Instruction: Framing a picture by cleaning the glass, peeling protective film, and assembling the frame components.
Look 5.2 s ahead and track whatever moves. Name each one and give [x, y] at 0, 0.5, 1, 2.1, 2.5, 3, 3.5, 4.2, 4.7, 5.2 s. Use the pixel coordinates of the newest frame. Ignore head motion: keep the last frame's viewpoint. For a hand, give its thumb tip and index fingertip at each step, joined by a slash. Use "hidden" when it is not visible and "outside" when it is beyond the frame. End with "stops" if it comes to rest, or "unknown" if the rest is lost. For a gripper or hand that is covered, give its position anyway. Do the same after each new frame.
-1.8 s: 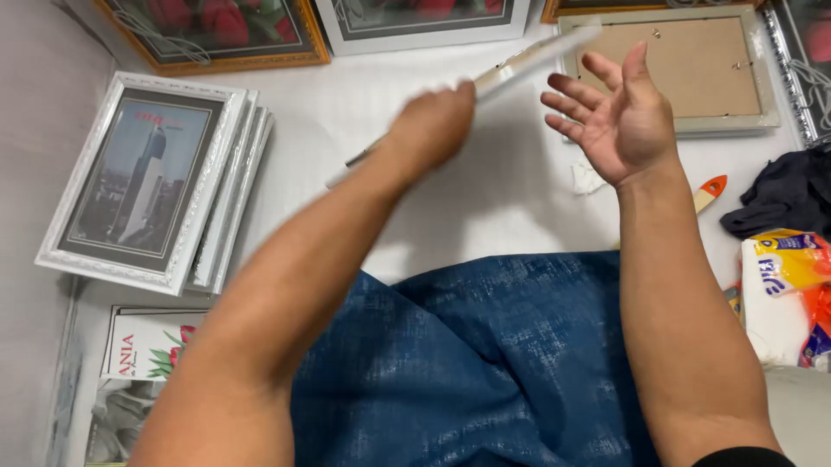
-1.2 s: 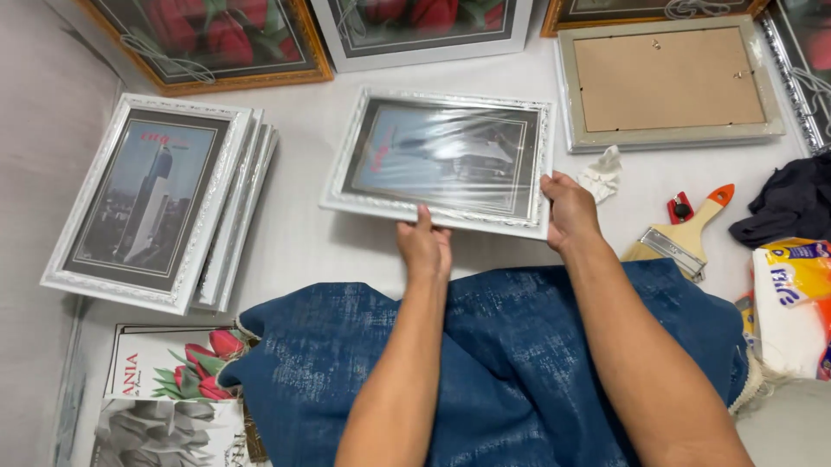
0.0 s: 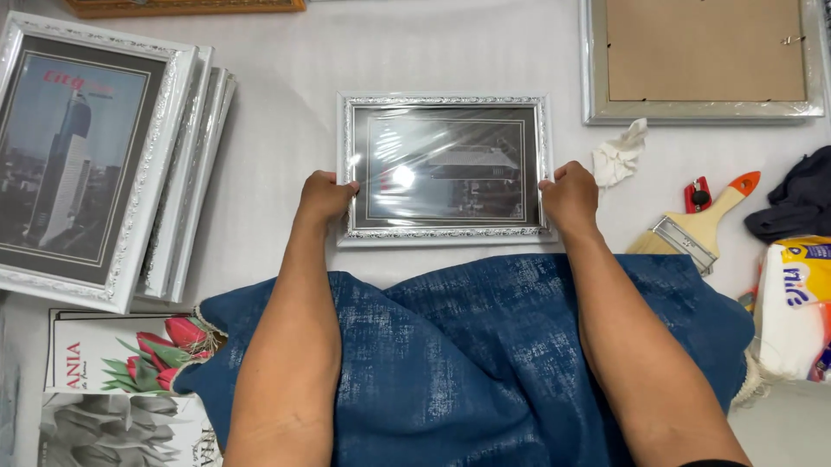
white ornate picture frame: [445, 169] [451, 168] [455, 169] [544, 107] [710, 22] [712, 21] [701, 21] [687, 23] [754, 27] [754, 27]
left hand: [361, 188]/[343, 186] [353, 178]/[351, 180] [354, 180]/[355, 183] [405, 134]/[398, 128] [592, 38]/[578, 38] [609, 30]/[585, 33] [598, 39]/[570, 37] [592, 37]/[566, 36] [514, 84]/[481, 79] [190, 226]/[174, 226]
right hand: [542, 186]/[556, 182] [550, 179]/[556, 186] [560, 176]/[562, 179] [668, 120]/[668, 117] [827, 36]/[830, 36] [813, 52]/[810, 50] [779, 47]/[798, 45] [775, 49]/[792, 46] [681, 66]/[705, 44] [331, 87]/[327, 60]

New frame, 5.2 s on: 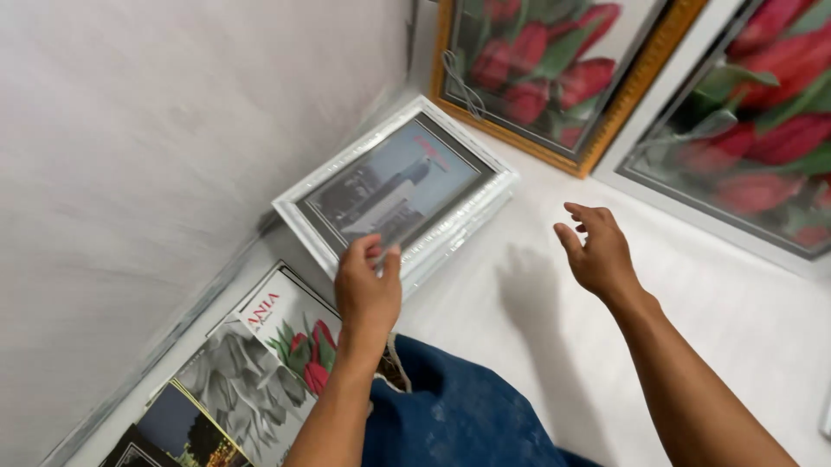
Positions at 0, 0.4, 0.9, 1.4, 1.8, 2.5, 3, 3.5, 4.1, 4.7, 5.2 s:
white ornate picture frame: [393, 189] [360, 174] [356, 169] [391, 174] [645, 255] [665, 392] [740, 396] [807, 356] [650, 385] stops
brown backing board: hidden hidden hidden hidden hidden hidden hidden [769, 353] [634, 381] stops
left hand: [396, 252]/[379, 241] [318, 225]/[285, 236] [309, 225]/[282, 229] [319, 234]/[291, 219] [511, 250]/[496, 216] [556, 325]/[547, 306] [573, 298]/[593, 287] [640, 266]/[630, 261] [561, 310]/[543, 297] stops
right hand: [559, 229]/[567, 209] [455, 142]/[476, 128] [458, 143]/[468, 132] [509, 167]/[508, 164] [770, 346]/[771, 334] outside outside outside [731, 418]/[745, 418] [718, 425]/[753, 419] [724, 428]/[756, 421]

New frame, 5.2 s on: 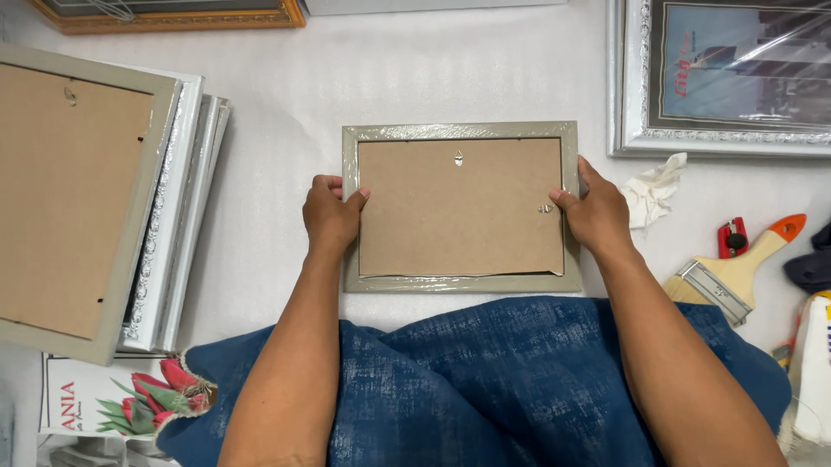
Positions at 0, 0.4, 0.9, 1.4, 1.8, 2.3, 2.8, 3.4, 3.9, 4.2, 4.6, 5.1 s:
left hand: [364, 194]/[342, 188] [367, 195]/[344, 188] [365, 193]/[343, 185] [399, 159]/[395, 143] [402, 143]/[400, 145] [404, 153]/[400, 160] [363, 225]/[356, 230] [357, 228]/[355, 231] [390, 249]/[380, 241] [402, 278]/[399, 274] [385, 264]/[391, 266] [382, 265]/[384, 255]
right hand: [553, 193]/[581, 163] [554, 192]/[582, 161] [558, 191]/[586, 161] [519, 158]/[520, 142] [521, 139]/[519, 141] [517, 146]/[523, 154] [569, 219]/[575, 226] [570, 222]/[579, 219] [520, 281]/[528, 271] [528, 282]/[526, 280] [527, 280]/[526, 280] [541, 246]/[540, 240]

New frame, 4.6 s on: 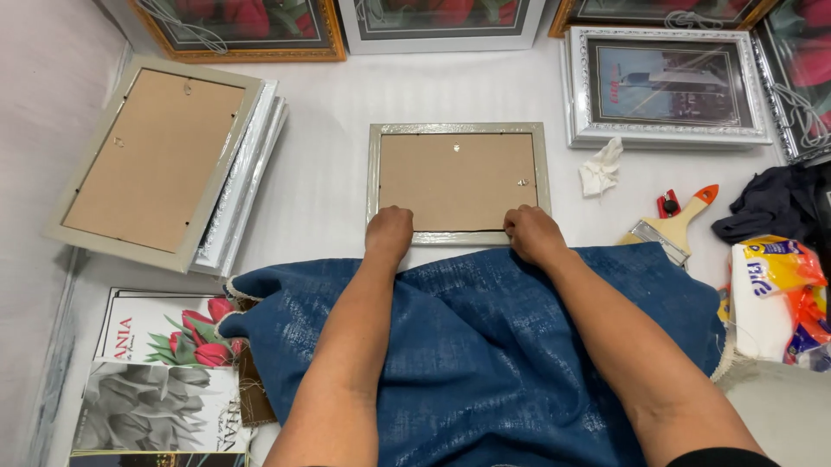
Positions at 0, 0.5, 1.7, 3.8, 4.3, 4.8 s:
brown backing board: [457, 183] [457, 183] [461, 168] [762, 419] [742, 382] [742, 382]
left hand: [399, 223]/[403, 229] [398, 217]/[399, 213] [376, 196]/[372, 194] [383, 199]/[373, 195] [405, 211]/[400, 186] [408, 235]/[403, 212]
right hand: [511, 232]/[510, 233] [520, 202]/[519, 201] [535, 157]/[546, 151] [804, 444]/outside [497, 219]/[494, 198] [487, 231]/[487, 215]

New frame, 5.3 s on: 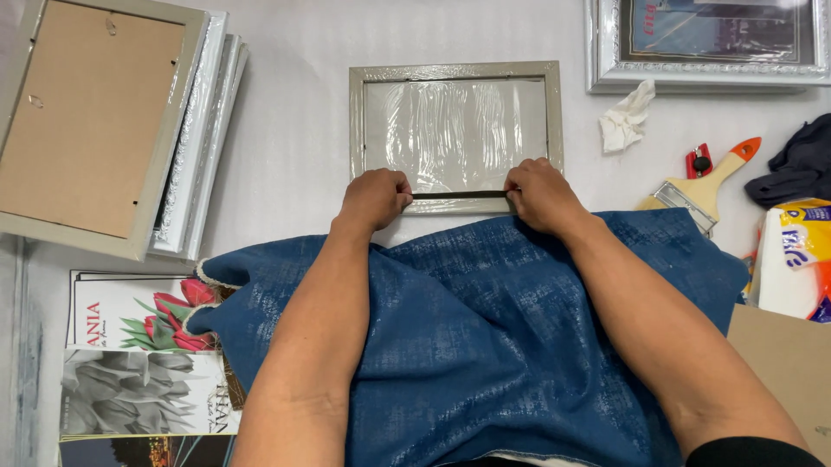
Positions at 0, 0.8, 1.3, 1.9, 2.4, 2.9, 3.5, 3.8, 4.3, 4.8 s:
clear plastic film: [456, 136] [455, 138] [455, 135] [443, 48] [416, 19] [427, 22] [440, 25] [445, 29] [444, 11] [444, 11]
left hand: [405, 201]/[404, 200] [404, 192]/[400, 194] [408, 182]/[395, 185] [380, 17]/outside outside unknown
right hand: [513, 196]/[513, 195] [505, 186]/[514, 195] [486, 198]/[504, 171] [516, 67]/[510, 41] [445, 86]/[456, 23] [448, 80]/[455, 49] outside outside [507, 191]/[507, 179] [518, 191]/[513, 195]

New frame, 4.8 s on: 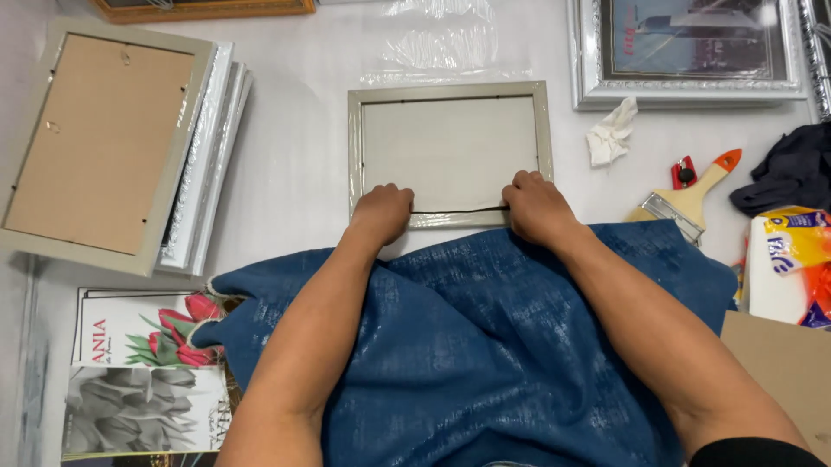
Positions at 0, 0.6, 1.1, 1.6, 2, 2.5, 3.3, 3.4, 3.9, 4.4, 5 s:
city skyscraper print: [451, 156] [459, 158] [768, 102] [829, 423] [726, 277] stops
wooden paintbrush with orange tip: [679, 204] [679, 204] [679, 204] [679, 204] [679, 204] [687, 190] [413, 102] [422, 105] [558, 88] [419, 134] [534, 138]
left hand: [399, 215]/[401, 213] [419, 201]/[416, 202] [358, 149]/[335, 143] [361, 181]/[345, 178] [353, 189]/[342, 185] [348, 192]/[348, 184] [362, 182]/[360, 177] [365, 183]/[361, 180] stops
right hand: [514, 204]/[510, 208] [496, 202]/[499, 191] outside outside outside [663, 200]/[688, 220] [398, 109]/[406, 100] [408, 104]/[418, 112] [552, 100]/[561, 75] [406, 137]/[421, 117] [527, 145]/[538, 121]

